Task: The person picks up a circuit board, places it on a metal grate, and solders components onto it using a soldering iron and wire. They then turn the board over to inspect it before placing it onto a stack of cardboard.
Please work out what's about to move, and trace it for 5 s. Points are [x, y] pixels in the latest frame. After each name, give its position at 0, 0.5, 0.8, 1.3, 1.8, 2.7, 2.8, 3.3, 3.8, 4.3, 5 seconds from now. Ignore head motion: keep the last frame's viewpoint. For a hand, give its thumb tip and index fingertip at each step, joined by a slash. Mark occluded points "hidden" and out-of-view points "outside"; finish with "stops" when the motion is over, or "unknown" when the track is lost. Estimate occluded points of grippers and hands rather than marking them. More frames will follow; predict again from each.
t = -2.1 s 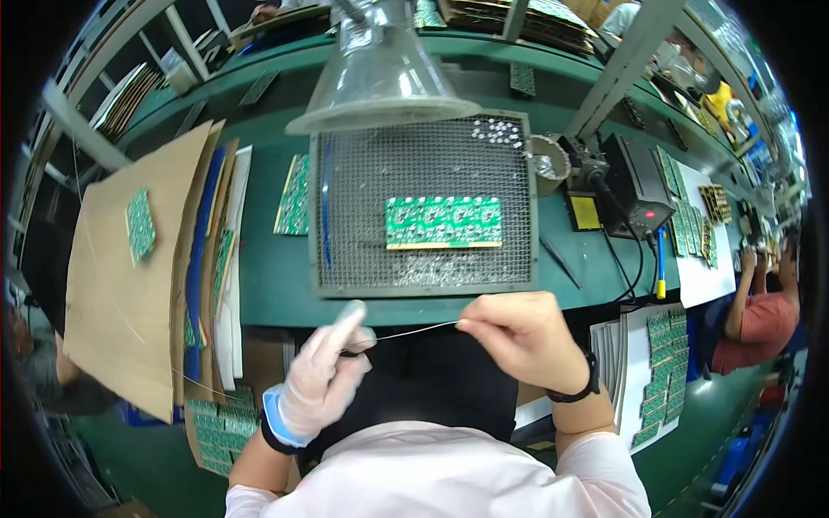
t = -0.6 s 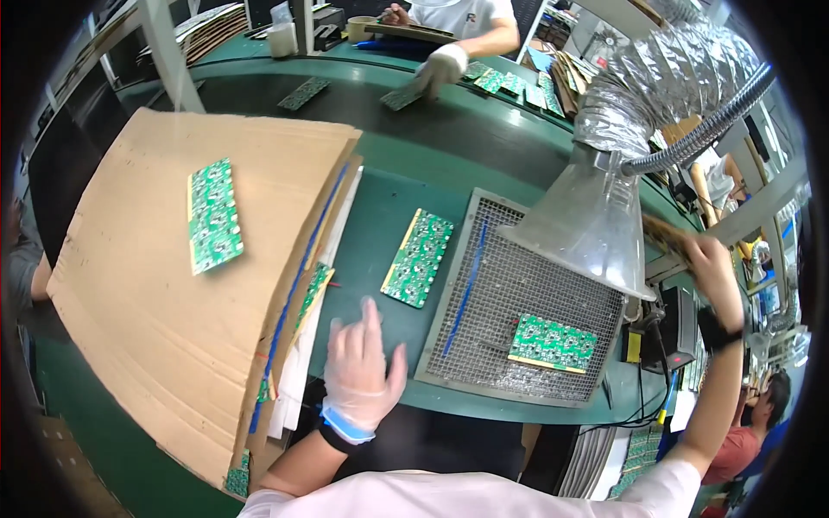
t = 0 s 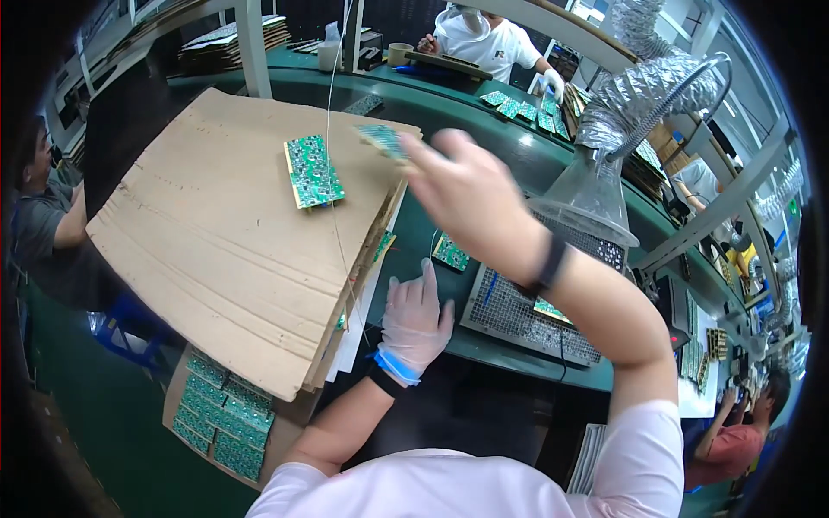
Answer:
green circuit board panel: [451, 253] [451, 253] [452, 256] [441, 215] [405, 137] [279, 162] stops
green circuit board panel: [386, 142] [270, 155] stops
thin silver solder wire: [433, 243] [429, 250] [430, 249] [432, 247] [430, 249] [420, 253] [419, 253] [413, 256] [526, 384] [559, 363] [557, 329]
right hand: [409, 174]/[409, 147] [391, 155]/[385, 140] [433, 226]/[448, 225] [425, 208]/[448, 207] [389, 148]/[421, 148] [347, 248]/[366, 206] [377, 266]/[390, 220] [560, 389]/[570, 362] [541, 380]/[537, 371] [587, 362]/[585, 362] [597, 342]/[593, 341]

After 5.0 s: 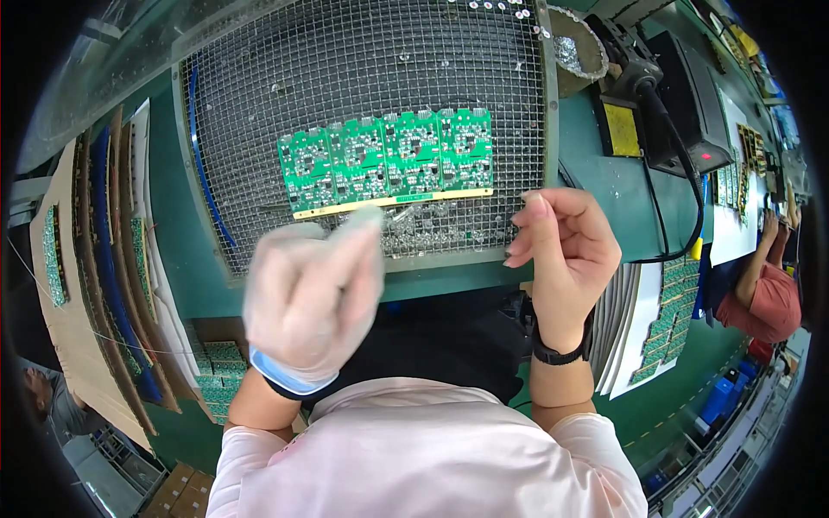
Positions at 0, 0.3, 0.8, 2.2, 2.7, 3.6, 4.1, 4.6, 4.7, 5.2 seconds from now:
thin silver solder wire: [404, 212] [427, 203] [406, 215] [303, 207] [304, 239] [314, 237] stops
black-handled soldering iron: [657, 110] [657, 110] [657, 110] [657, 110] [657, 110] [362, 307] [314, 305] [327, 304] [326, 308] [315, 308]
left hand: [366, 245]/[379, 220] [379, 226]/[396, 194] [345, 257]/[361, 240] [274, 251]/[271, 233] [271, 266]/[265, 255] [285, 270]/[284, 262] [291, 270]/[288, 265] stops

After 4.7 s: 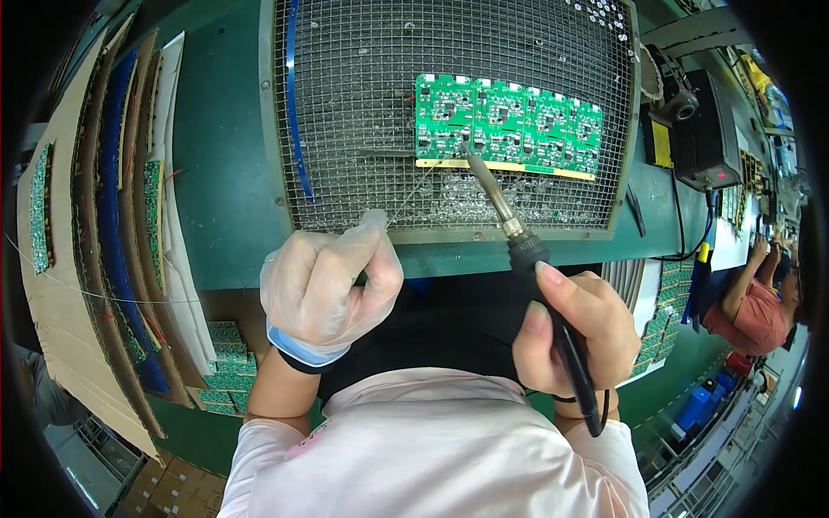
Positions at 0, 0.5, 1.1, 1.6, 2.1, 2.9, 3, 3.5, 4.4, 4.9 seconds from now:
green circuit board panel: [510, 126] [510, 126] [510, 126] [510, 126] [510, 126] [510, 126] [510, 126] [504, 124] outside outside
thin silver solder wire: [411, 198] [412, 198] [421, 192] [424, 190] [405, 191] [385, 175] [387, 153] [399, 34] [202, 157] [200, 160]
black-handled soldering iron: [531, 259] [534, 257] [528, 258] [530, 258] [564, 266] [673, 215] [683, 194] [661, 160] outside hidden
left hand: [368, 230]/[376, 225] [369, 228]/[379, 220] [378, 224]/[392, 212] [381, 224]/[394, 210] [361, 213]/[371, 200] [352, 237]/[360, 204] [325, 230]/[310, 180] [438, 181]/[417, 76] [269, 217]/[214, 171] [265, 218]/[214, 170]
right hand: [526, 305]/[543, 267] [533, 300]/[546, 259] [531, 300]/[537, 263] [520, 305]/[532, 264] [548, 314]/[566, 275] [659, 257]/[669, 222] [670, 231]/[672, 199] [588, 182]/[620, 148] unknown

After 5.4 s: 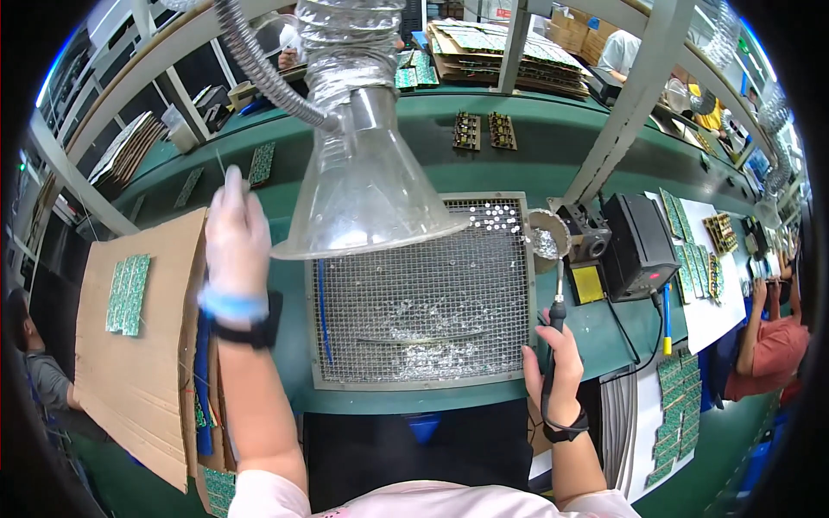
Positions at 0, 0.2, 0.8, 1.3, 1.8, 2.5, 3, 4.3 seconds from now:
green circuit board panel: [262, 163] [272, 162] [272, 172] [273, 189] [321, 393] [438, 289] [425, 312] [426, 316]
thin silver solder wire: [219, 161] [219, 166] [219, 183] [220, 199] hidden hidden hidden [413, 354]
black-handled soldering iron: [557, 319] [556, 321] [562, 332] [566, 317] [501, 350] [527, 292] [507, 304] [599, 288]
left hand: [251, 199]/[238, 171] [262, 177]/[253, 169] [256, 202]/[249, 204] [274, 223]/[242, 217] [381, 417]/[351, 345] [379, 330]/[351, 287] [375, 331]/[367, 294] [387, 374]/[394, 365]
right hand: [530, 351]/[543, 331] [524, 350]/[539, 329] [526, 357]/[545, 337] [537, 345]/[547, 327] [469, 383]/[479, 361] [493, 321]/[509, 293] [486, 345]/[495, 311] [602, 314]/[615, 278]

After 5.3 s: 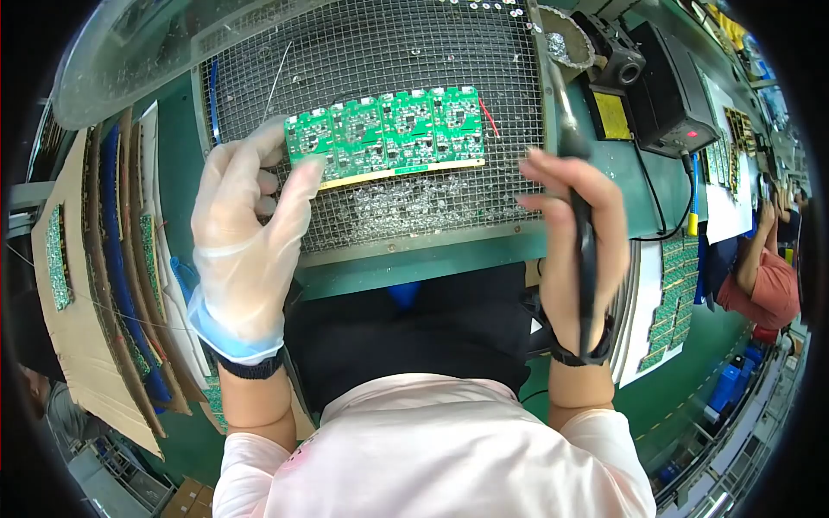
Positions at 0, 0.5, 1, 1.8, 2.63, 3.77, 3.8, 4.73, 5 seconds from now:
green circuit board panel: [385, 135] [413, 221] [412, 242] [394, 139] [373, 139] [380, 144] stops
thin silver solder wire: [277, 78] [374, 161] [355, 222] [320, 96] [315, 95] [253, 183] [236, 192] [447, 267] [512, 291]
black-handled soldering iron: [575, 150] [595, 181] [608, 200] [580, 126] [515, 139] [604, 210] [606, 216] [585, 196] [587, 187]
left hand: [294, 170]/[277, 130] [320, 255]/[297, 273] [319, 282]/[304, 308] [318, 188]/[269, 157] [307, 174]/[274, 124] [233, 226]/[220, 204] [221, 228]/[208, 208] [433, 271]/[442, 256] [435, 290]/[446, 269]
right hand: [549, 193]/[550, 160] [506, 248]/[587, 182] [510, 267]/[608, 208] [509, 184]/[574, 115] [467, 208]/[496, 137] [613, 240]/[612, 190] [615, 244]/[614, 196] [540, 254]/[587, 196] [566, 253]/[597, 175]

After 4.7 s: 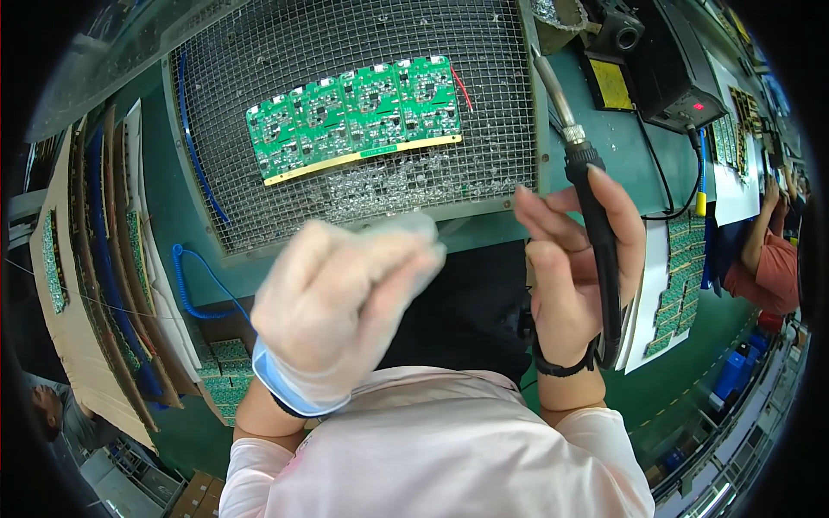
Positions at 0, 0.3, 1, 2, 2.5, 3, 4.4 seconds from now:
thin silver solder wire: [425, 247] [501, 274] [421, 172] [422, 165] [422, 164] hidden [411, 175]
black-handled soldering iron: [584, 166] [585, 155] [557, 216] [536, 219] [536, 214] [541, 209] [575, 230]
left hand: [413, 253]/[420, 235] [417, 274]/[424, 250] [379, 211]/[377, 192] [386, 202]/[385, 182] [387, 201]/[385, 180] unknown
right hand: [534, 232]/[586, 166] [562, 231]/[598, 144] [545, 234]/[568, 214] [521, 241]/[528, 218] [525, 240]/[532, 212] [534, 239]/[541, 203] [584, 264]/[589, 211]

